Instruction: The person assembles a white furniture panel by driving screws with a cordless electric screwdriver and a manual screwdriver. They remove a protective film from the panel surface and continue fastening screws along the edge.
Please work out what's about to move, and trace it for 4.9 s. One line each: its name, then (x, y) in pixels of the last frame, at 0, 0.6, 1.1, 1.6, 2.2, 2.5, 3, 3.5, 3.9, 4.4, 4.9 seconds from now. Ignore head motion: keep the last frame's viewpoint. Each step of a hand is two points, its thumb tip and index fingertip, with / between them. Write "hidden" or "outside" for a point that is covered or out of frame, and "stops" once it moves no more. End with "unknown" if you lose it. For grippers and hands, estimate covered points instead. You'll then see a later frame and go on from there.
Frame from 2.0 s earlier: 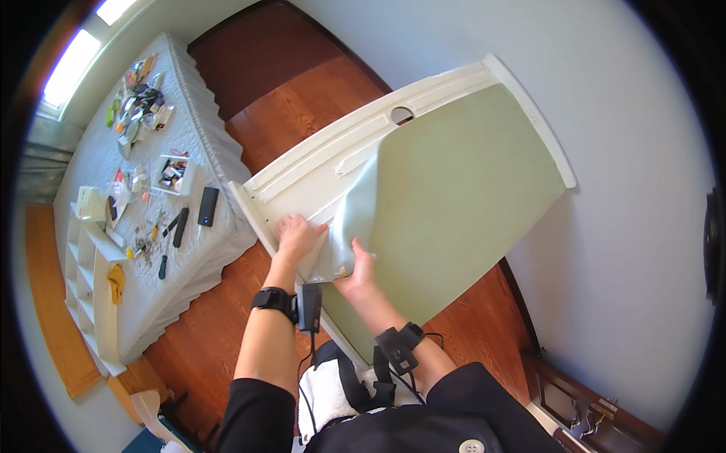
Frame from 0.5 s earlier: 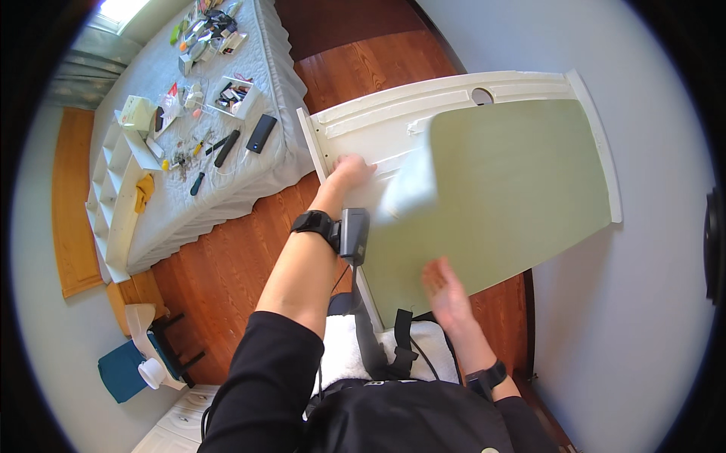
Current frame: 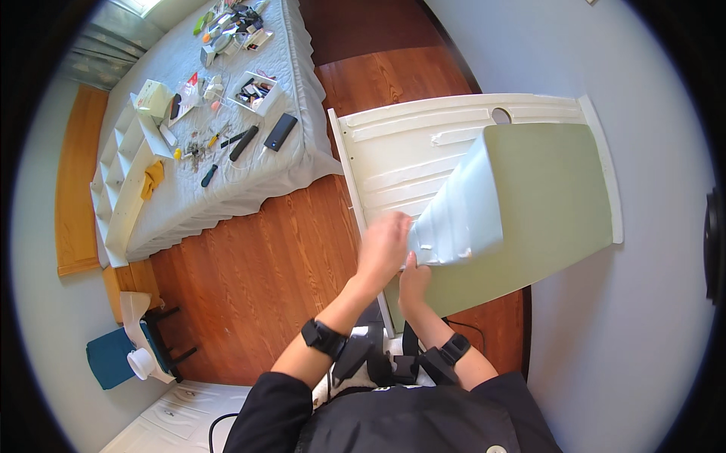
green desk mat with pale blue underside: (508, 206) (505, 213) (518, 223) (512, 226) (502, 232) (497, 230) (498, 232) (497, 235) (501, 241) stops
left hand: (403, 220)/(396, 219) (368, 225)/(355, 229) (358, 222)/(344, 229) (367, 220)/(340, 222) (402, 292)/(370, 278) (403, 290)/(384, 279) (386, 283)/(379, 283) (385, 279)/(373, 284) (388, 301)/(374, 296) (387, 297)/(376, 298) (388, 295)/(375, 298)
right hand: (404, 255)/(403, 261) (393, 238)/(397, 238) (444, 271)/(439, 257) (457, 269)/(455, 258) (421, 269)/(416, 271) (408, 282)/(406, 285) (403, 280)/(402, 280) (419, 286)/(415, 286) (418, 283)/(410, 287) (392, 294)/(393, 307) (408, 298)/(406, 311)

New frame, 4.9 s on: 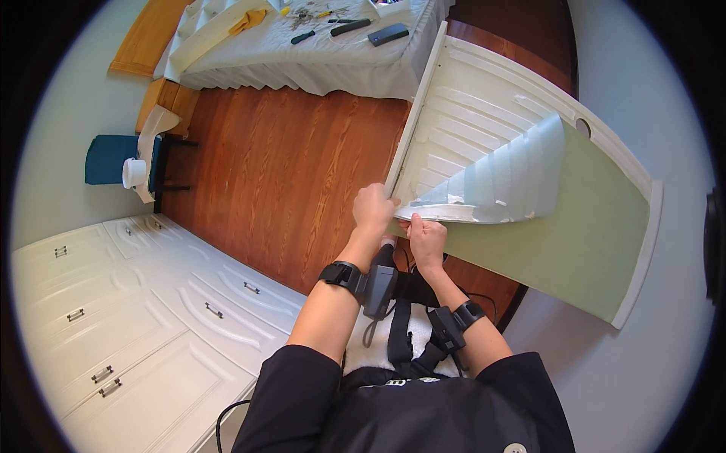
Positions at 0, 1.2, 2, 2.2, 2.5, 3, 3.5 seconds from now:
left hand: (398, 202)/(384, 198) (387, 204)/(377, 203) (402, 195)/(385, 194) (402, 193)/(389, 195) (400, 192)/(386, 192) (400, 217)/(378, 203) (396, 206)/(388, 204)
right hand: (414, 214)/(404, 228) (393, 210)/(387, 233) (397, 208)/(393, 223) (402, 210)/(392, 225) (425, 223)/(412, 235) (402, 212)/(396, 220) (400, 211)/(399, 224)

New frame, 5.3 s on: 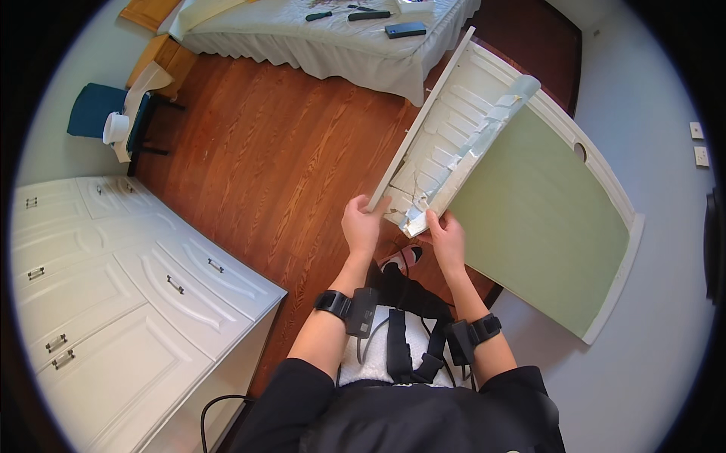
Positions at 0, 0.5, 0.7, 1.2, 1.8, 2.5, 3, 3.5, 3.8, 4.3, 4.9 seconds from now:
green desk mat with pale blue underside: (528, 215) (529, 214) (528, 211) (529, 205) (530, 206) (529, 204) (537, 209) (536, 207) (540, 206) (532, 193) (521, 153)
left hand: (389, 200)/(370, 198) (404, 200)/(410, 177) (400, 205)/(401, 180) (394, 204)/(404, 177) (383, 216)/(393, 191) (398, 211)/(408, 188) (409, 239)/(418, 214) (394, 228)/(408, 204) (402, 238)/(418, 214) (384, 210)/(406, 191) (357, 90)/(360, 89)
right hand: (430, 210)/(427, 210) (427, 209)/(429, 207) (429, 206)/(429, 206) (425, 208)/(420, 205) (422, 210)/(418, 206) (422, 207)/(419, 202) (408, 216)/(423, 180) (500, 209)/(533, 200) (492, 210)/(521, 196) (435, 170)/(449, 144) (451, 126)/(465, 104)

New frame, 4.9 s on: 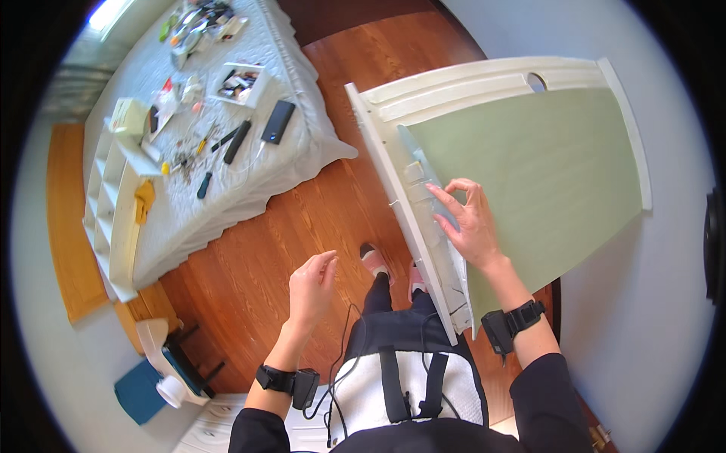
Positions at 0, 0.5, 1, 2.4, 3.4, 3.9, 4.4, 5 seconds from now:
green desk mat with pale blue underside: (522, 187) (511, 182) (512, 170) (515, 147) (508, 187) (514, 199) (509, 195) (502, 200)
blue-handled manual screwdriver: (208, 178) (208, 178) (208, 178) (205, 202) (369, 299) (354, 297) (343, 299) (365, 296)
left hand: (335, 262)/(334, 255) (375, 210)/(386, 221) (366, 206)/(375, 217) (207, 193)/(211, 193) (351, 301)/(356, 290) (347, 298)/(354, 286) (340, 299)/(345, 289) (348, 300)/(355, 287)
right hand: (441, 216)/(436, 187) (449, 209)/(441, 182) (455, 219)/(442, 191) (465, 231)/(475, 228) (467, 259)/(462, 232) (472, 255)/(469, 228) (419, 292)/(456, 224) (427, 282)/(459, 229)

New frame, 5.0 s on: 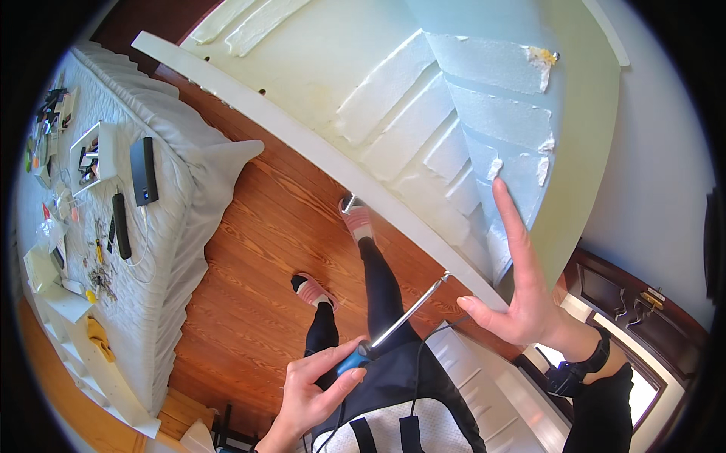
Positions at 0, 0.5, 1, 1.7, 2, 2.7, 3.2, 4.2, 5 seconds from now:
green desk mat with pale blue underside: (544, 108) (534, 107) (531, 113) (530, 112) (532, 114) (525, 113) (526, 98) (544, 83) (542, 83)
blue-handled manual screwdriver: (379, 342) (365, 332) (367, 331) (369, 331) (366, 328) (353, 328) (388, 347) (355, 331) (361, 338)
left hand: (363, 373)/(360, 344) (368, 374)/(364, 343) (364, 375)/(361, 344) (366, 376)/(358, 342) (361, 372)/(354, 337) (337, 368)/(362, 347) (349, 370)/(390, 383) (367, 366)/(398, 369) (370, 369)/(408, 380)
right hand: (470, 297)/(495, 190) (476, 298)/(495, 193) (478, 297)/(495, 194) (477, 296)/(493, 193) (479, 297)/(493, 195) (478, 295)/(490, 195) (468, 319)/(475, 213) (480, 320)/(514, 229) (478, 323)/(512, 233)

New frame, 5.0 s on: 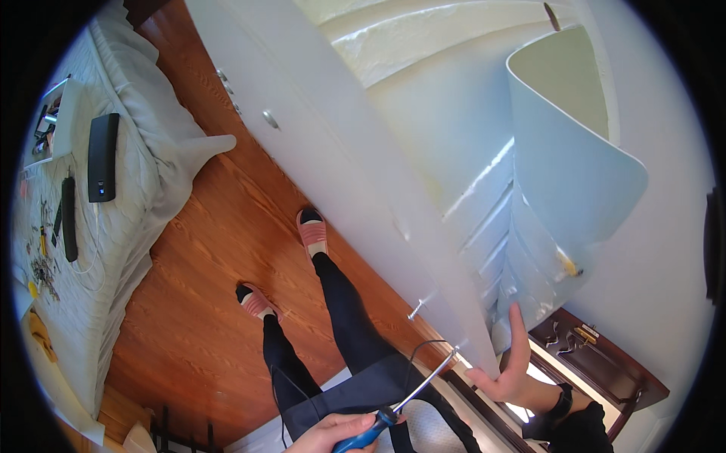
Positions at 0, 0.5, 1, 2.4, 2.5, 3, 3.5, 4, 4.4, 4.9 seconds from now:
green desk mat with pale blue underside: (565, 187) (564, 169) (560, 180) (564, 193) (566, 196) (566, 169) (576, 178) (564, 167) (556, 171) (557, 170)
left hand: (367, 415)/(395, 420) (365, 410)/(387, 400) (388, 438)/(381, 399) (368, 422)/(393, 421) (375, 433)/(389, 417) (372, 414)/(385, 391) (389, 429)/(387, 399) (365, 405)/(397, 407) (392, 433)/(389, 393) (380, 411)/(413, 417)
right hand: (461, 374)/(505, 309) (470, 360)/(511, 292) (464, 366)/(508, 300) (475, 384)/(508, 300) (478, 387)/(509, 304) (496, 364)/(515, 291) (494, 371)/(514, 299) (493, 365)/(513, 292) (489, 369)/(508, 295) (490, 362)/(510, 288)

